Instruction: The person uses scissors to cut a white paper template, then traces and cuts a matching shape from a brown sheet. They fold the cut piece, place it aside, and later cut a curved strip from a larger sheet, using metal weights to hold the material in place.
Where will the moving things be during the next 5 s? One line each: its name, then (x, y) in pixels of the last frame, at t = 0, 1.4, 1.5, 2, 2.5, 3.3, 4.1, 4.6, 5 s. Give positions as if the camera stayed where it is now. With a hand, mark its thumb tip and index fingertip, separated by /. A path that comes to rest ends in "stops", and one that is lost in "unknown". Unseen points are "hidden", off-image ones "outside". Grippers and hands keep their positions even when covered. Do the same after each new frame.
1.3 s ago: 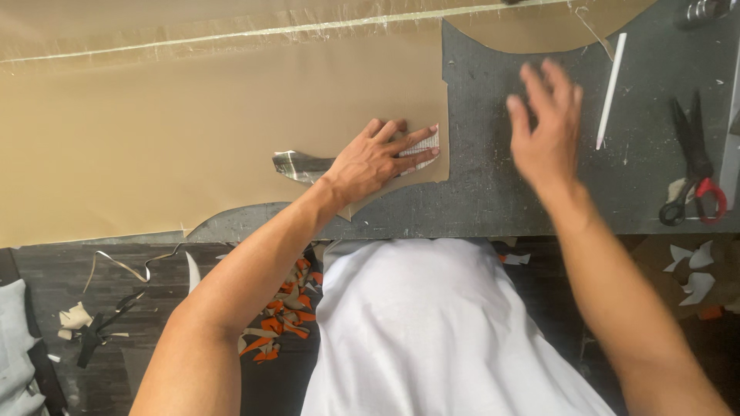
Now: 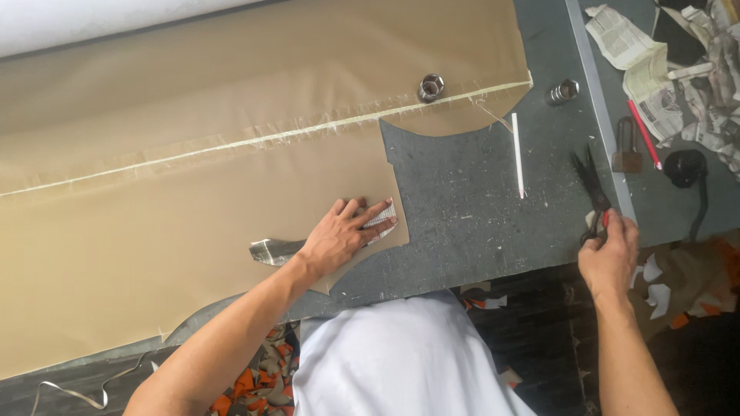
scissors with red and black handles: (600, 203) (432, 295) (431, 292) (432, 288) (433, 288) (434, 288) (434, 288) (441, 284) (497, 237)
right hand: (594, 239)/(613, 212) (422, 330)/(425, 315) (417, 330)/(423, 314) (416, 326)/(425, 310) (414, 322)/(427, 309) (415, 322)/(425, 311) (413, 320)/(423, 309) (421, 314)/(433, 303) (479, 277)/(504, 251)

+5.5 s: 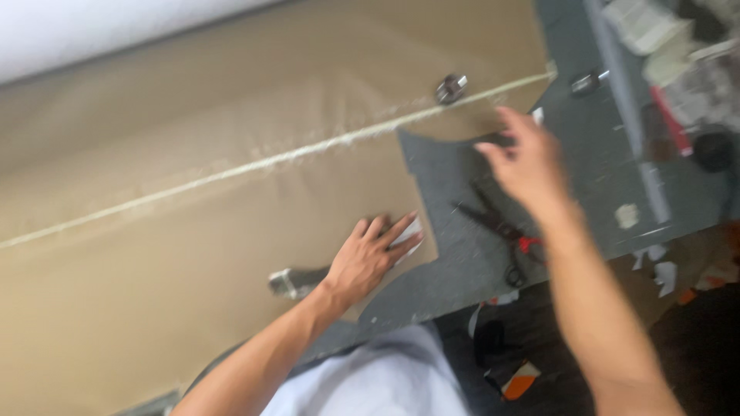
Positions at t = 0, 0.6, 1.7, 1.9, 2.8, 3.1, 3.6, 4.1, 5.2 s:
chrome socket weight: (451, 89) (445, 144) (401, 239) stops
chrome socket weight: (587, 82) (587, 82) (587, 82) (587, 82) (587, 82) (587, 82) (543, 74) (486, 64) (248, 322)
rusty padlock: (659, 141) (659, 141) (659, 141) (660, 143) (386, 276) (332, 315) (328, 307) stops
white marking pencil: (539, 117) (539, 117) (539, 117) (539, 117) (539, 117) (539, 117) (539, 117) (539, 117) (532, 141)
left hand: (384, 257)/(419, 232) (392, 259)/(420, 231) (400, 259)/(374, 227) (391, 255)/(366, 250) (371, 269)/(310, 273) (366, 285)/(303, 277) (281, 293)/(258, 282) (288, 289)/(247, 266) (269, 301)/(242, 271)
right hand: (480, 149)/(498, 109) (437, 158)/(449, 119) (626, 177)/(649, 161) (639, 163)/(668, 148) (386, 276)/(364, 259) (347, 303)/(310, 287) unknown

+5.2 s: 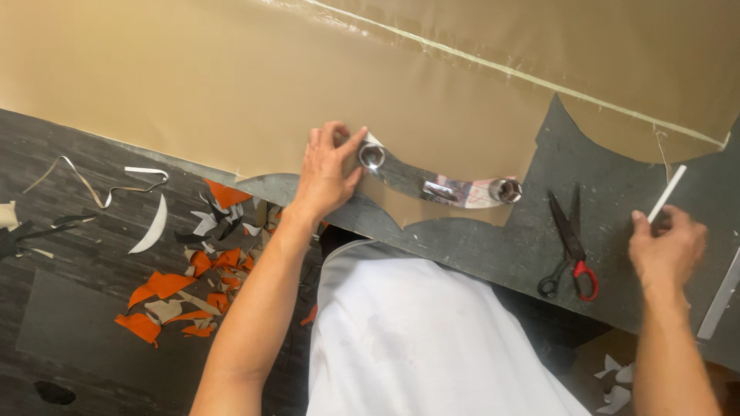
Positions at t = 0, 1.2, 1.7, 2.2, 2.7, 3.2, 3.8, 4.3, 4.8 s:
long metal ruler: (720, 296) outside (669, 366) (445, 150) (332, 134) (368, 156) (363, 152) stops
white marking pencil: (664, 198) outside (597, 255) (431, 301) (343, 329) (332, 339) (320, 335) stops
left hand: (362, 173)/(366, 131) (357, 166)/(356, 118) (340, 158)/(364, 113) (303, 99)/(310, 58) (331, 147)/(355, 143) (355, 140)/(385, 147) stops
right hand: (640, 219)/(664, 213) (708, 224)/(712, 230) (663, 295)/(647, 296) (418, 298)/(410, 305) (335, 321)/(340, 318) (323, 330)/(326, 327) (311, 331)/(311, 326) stops

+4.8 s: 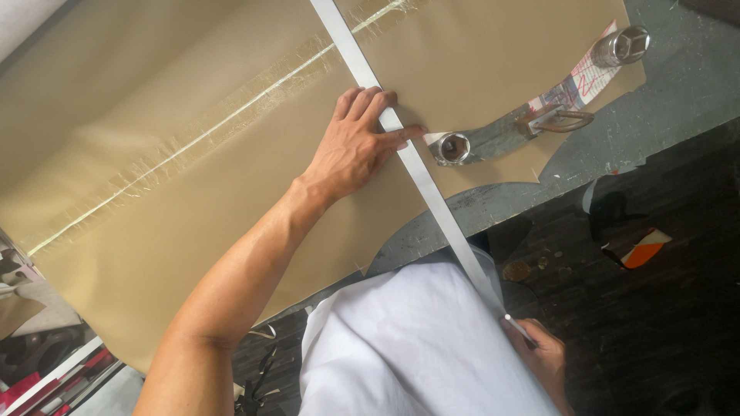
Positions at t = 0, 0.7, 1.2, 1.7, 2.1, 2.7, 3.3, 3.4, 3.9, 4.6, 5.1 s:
long metal ruler: (408, 155) (409, 162) (398, 160) (398, 154) (396, 155) (369, 155) (387, 98) (435, 51) outside outside outside
white marking pencil: (519, 329) (489, 227) (451, 210) (466, 212) (460, 209) (490, 271) (566, 299) (627, 281) outside outside outside
left hand: (401, 147)/(425, 132) (404, 150)/(426, 134) (404, 151)/(425, 133) (407, 150)/(428, 131) (403, 148)/(429, 107) (381, 154)/(383, 78) (357, 165)/(333, 134) (369, 161)/(353, 131) (372, 171)/(359, 146) (601, 247)/(591, 220) (684, 226)/(687, 201)
right hand: (507, 329)/(504, 325) (500, 260)/(503, 232) (467, 235)/(468, 213) (463, 217)/(458, 199) (455, 207)/(447, 184) (486, 262)/(480, 237) (526, 276)/(523, 266) (588, 266)/(592, 250) outside outside outside

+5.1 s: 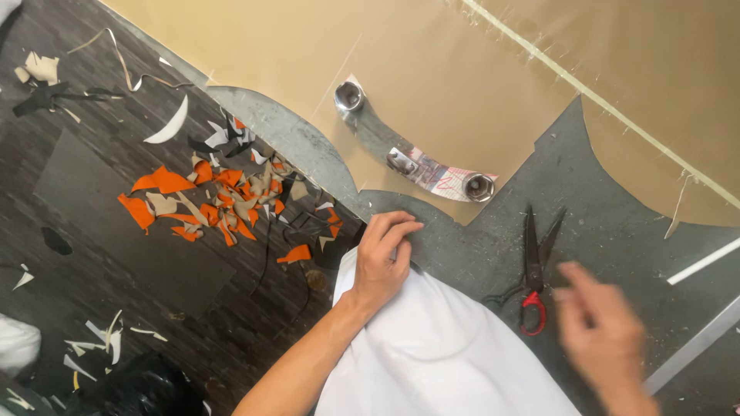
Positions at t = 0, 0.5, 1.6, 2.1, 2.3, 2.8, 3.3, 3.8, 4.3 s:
scissors with red and black handles: (533, 277) (548, 289) (603, 233) (600, 228) (598, 226) (597, 226) (597, 225) (592, 226) (581, 229)
left hand: (403, 240)/(416, 225) (400, 233)/(409, 223) (493, 228)/(503, 234) stops
right hand: (568, 303)/(572, 276) (540, 333)/(548, 302) (652, 276)/(633, 248) (654, 270)/(632, 243) (651, 269)/(632, 241) (648, 266)/(628, 239) (646, 265)/(633, 238) (637, 267)/(626, 239) (618, 271)/(612, 243)

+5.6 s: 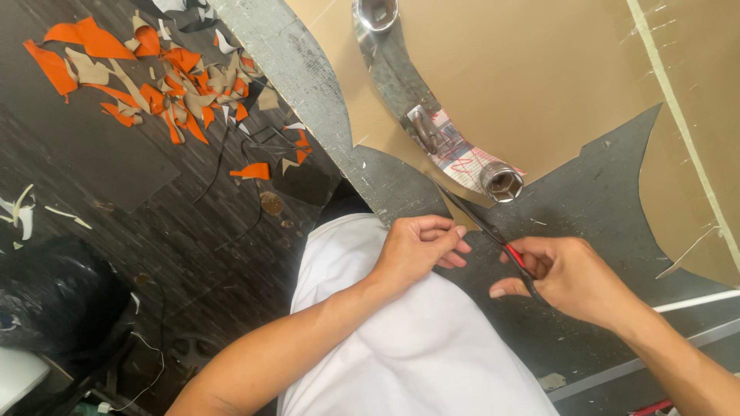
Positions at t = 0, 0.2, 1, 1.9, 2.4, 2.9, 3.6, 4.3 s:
scissors with red and black handles: (494, 236) (488, 231) (469, 213) (449, 198) (441, 186) (428, 176) (408, 163) (389, 149)
left hand: (460, 230)/(464, 232) (461, 231)/(464, 232) (461, 235)/(465, 238) (449, 245)/(454, 247) (446, 252)/(452, 256) (450, 252)/(451, 257) (444, 259)/(447, 259) (441, 261)/(443, 259)
right hand: (487, 288)/(507, 265) (480, 284)/(500, 262) (461, 266)/(477, 244) (440, 250)/(458, 236) (430, 238)/(449, 227) (415, 229)/(432, 212) (385, 215)/(409, 202) (363, 199)/(386, 189)

